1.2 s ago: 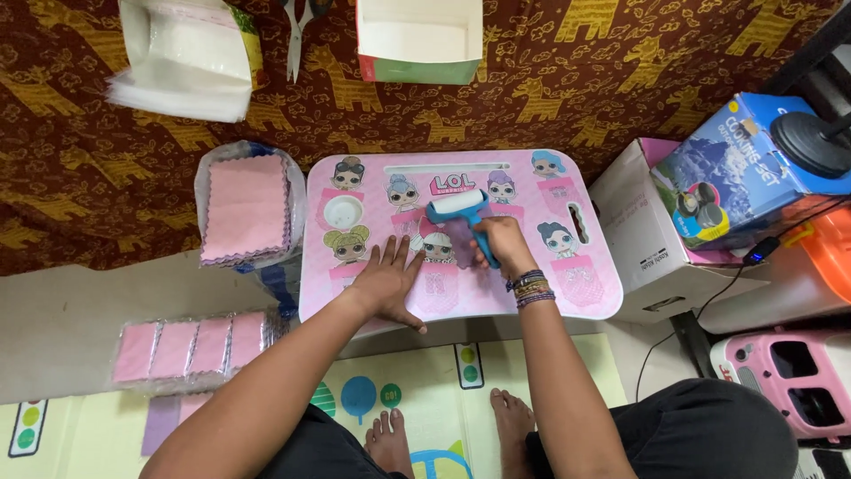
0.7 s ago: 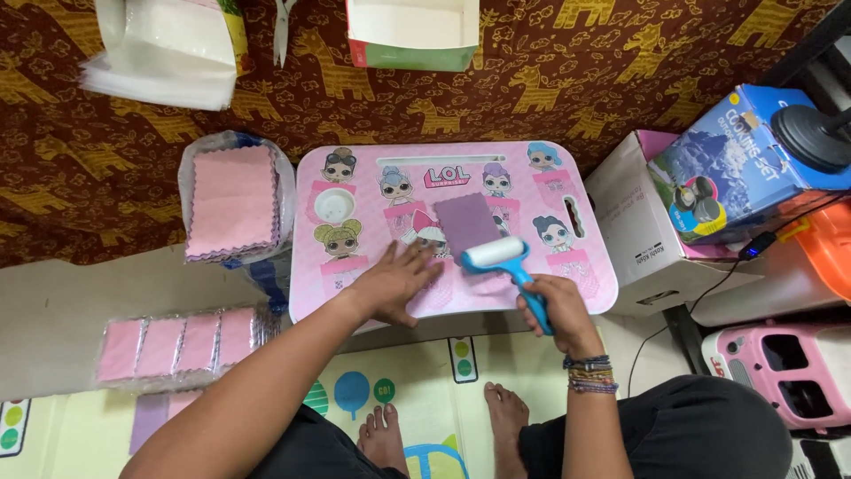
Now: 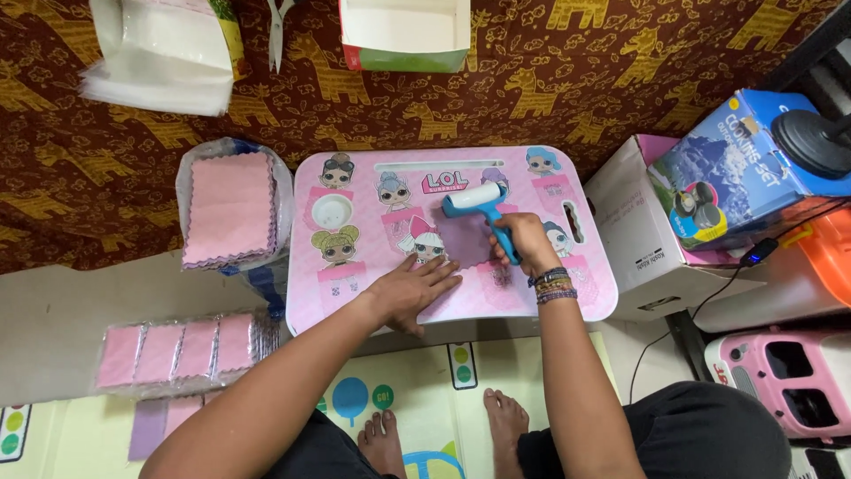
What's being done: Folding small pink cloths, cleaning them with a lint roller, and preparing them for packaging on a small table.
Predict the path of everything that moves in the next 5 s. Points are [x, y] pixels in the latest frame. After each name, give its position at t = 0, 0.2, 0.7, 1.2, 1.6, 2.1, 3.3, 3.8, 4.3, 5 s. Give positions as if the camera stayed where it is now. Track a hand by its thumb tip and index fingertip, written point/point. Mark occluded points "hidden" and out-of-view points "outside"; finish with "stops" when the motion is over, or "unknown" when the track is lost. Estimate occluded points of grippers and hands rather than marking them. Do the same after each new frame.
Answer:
blue lint roller: [488, 213] [497, 228] [511, 273] [478, 228] [466, 207] [521, 157] [417, 65] stops
small purple cloth: [464, 237] [464, 237] [464, 237] [464, 237] [464, 237] [464, 237] [477, 246] [475, 280] [473, 273] [474, 268]
left hand: [417, 334]/[459, 280] [417, 334]/[457, 280] [418, 340]/[421, 262] [418, 339]/[420, 259] [408, 337]/[436, 262] [413, 343]/[433, 260] [416, 337]/[436, 263] [437, 338]/[457, 294] [458, 289]/[463, 263] [450, 277]/[444, 246]
right hand: [494, 224]/[492, 236] [501, 239]/[500, 254] [522, 290]/[514, 292] [481, 240]/[481, 249] [466, 219]/[464, 229] [522, 145]/[510, 156] [460, 218]/[466, 202] [488, 325]/[475, 289] [484, 279]/[480, 264] [493, 278]/[490, 252]

